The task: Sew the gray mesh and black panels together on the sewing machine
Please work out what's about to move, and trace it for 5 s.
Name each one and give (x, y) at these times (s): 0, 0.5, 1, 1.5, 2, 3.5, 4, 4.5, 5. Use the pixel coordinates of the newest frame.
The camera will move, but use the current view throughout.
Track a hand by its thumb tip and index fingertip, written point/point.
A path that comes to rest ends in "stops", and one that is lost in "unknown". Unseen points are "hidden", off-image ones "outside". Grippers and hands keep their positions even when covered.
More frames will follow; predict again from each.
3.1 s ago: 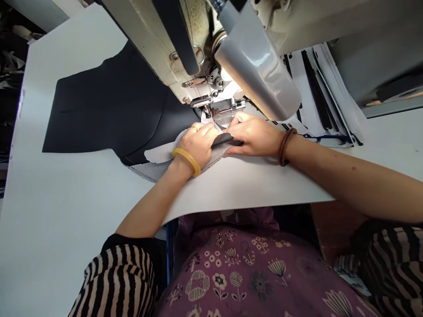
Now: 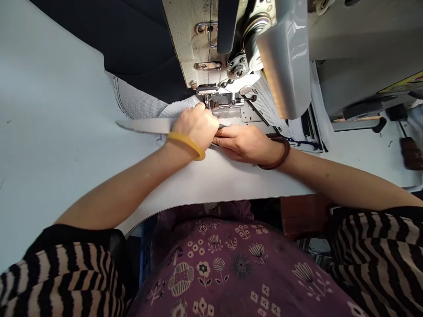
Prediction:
large black fabric panel with gray backing: (132, 31) (145, 33) (148, 32) (151, 32) (154, 31) (158, 37) (157, 33) (156, 23) (155, 13)
rounded gray mesh piece: (162, 122) (167, 121) (168, 108) (166, 110) (162, 104) (166, 104) (161, 96) stops
left hand: (206, 123)/(208, 129) (200, 125)/(203, 131) (196, 124)/(203, 123) (200, 123)/(204, 125) (201, 122)/(206, 122) (195, 124)/(203, 130) (196, 123)/(203, 124) stops
right hand: (221, 145)/(207, 141) (212, 149)/(200, 143) (207, 141)/(198, 134) (206, 148)/(196, 137) (205, 144)/(195, 135) (219, 136)/(211, 126) (218, 135)/(214, 131) (218, 132)/(211, 125) (218, 131)/(211, 120)

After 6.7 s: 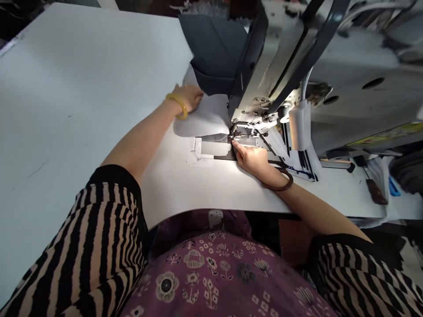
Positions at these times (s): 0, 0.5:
right hand: (238, 152)/(233, 142) (242, 146)/(241, 138)

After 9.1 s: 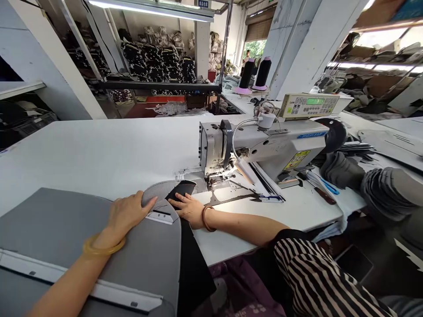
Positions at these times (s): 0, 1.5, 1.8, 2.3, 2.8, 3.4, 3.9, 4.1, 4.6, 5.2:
large black fabric panel with gray backing: (73, 255) (138, 204) (138, 198) (145, 195) (149, 194) (147, 195) (152, 189) (152, 188) (152, 186) (151, 191)
left hand: (156, 199)/(142, 201) (192, 210)/(196, 207) (190, 210)/(198, 204) (186, 208)/(197, 204) (188, 209)/(196, 204) (190, 209)/(197, 205) (204, 198)/(205, 200) (204, 196)/(205, 198) (207, 195)/(209, 196) (205, 201)/(204, 197)
right hand: (184, 223)/(167, 214) (207, 245)/(192, 253) (208, 240)/(191, 252) (206, 241)/(191, 253) (204, 242)/(190, 251) (199, 226)/(194, 229) (215, 211)/(208, 214) (216, 208)/(208, 211) (216, 205)/(210, 208) (222, 215)/(219, 218)

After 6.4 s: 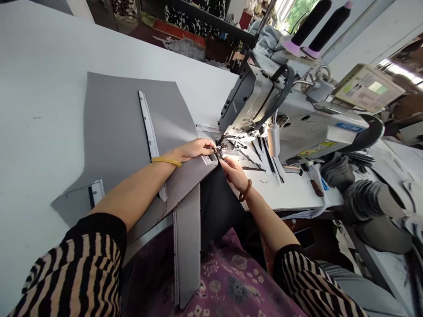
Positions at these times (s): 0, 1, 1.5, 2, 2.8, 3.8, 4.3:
large black fabric panel with gray backing: (142, 141) (141, 138) (144, 144) (147, 142) (160, 137) (166, 129) (167, 127)
blue thread snips: (222, 160) (223, 160) (252, 172) (278, 183) stops
left hand: (219, 155)/(214, 151) (217, 155)/(214, 152) (213, 155)/(213, 157) (208, 163)/(206, 165) (207, 182)/(213, 163) (218, 168)/(218, 158) (219, 166)/(218, 157)
right hand: (218, 158)/(225, 166) (225, 157)/(228, 169) (258, 177)/(254, 169) unknown

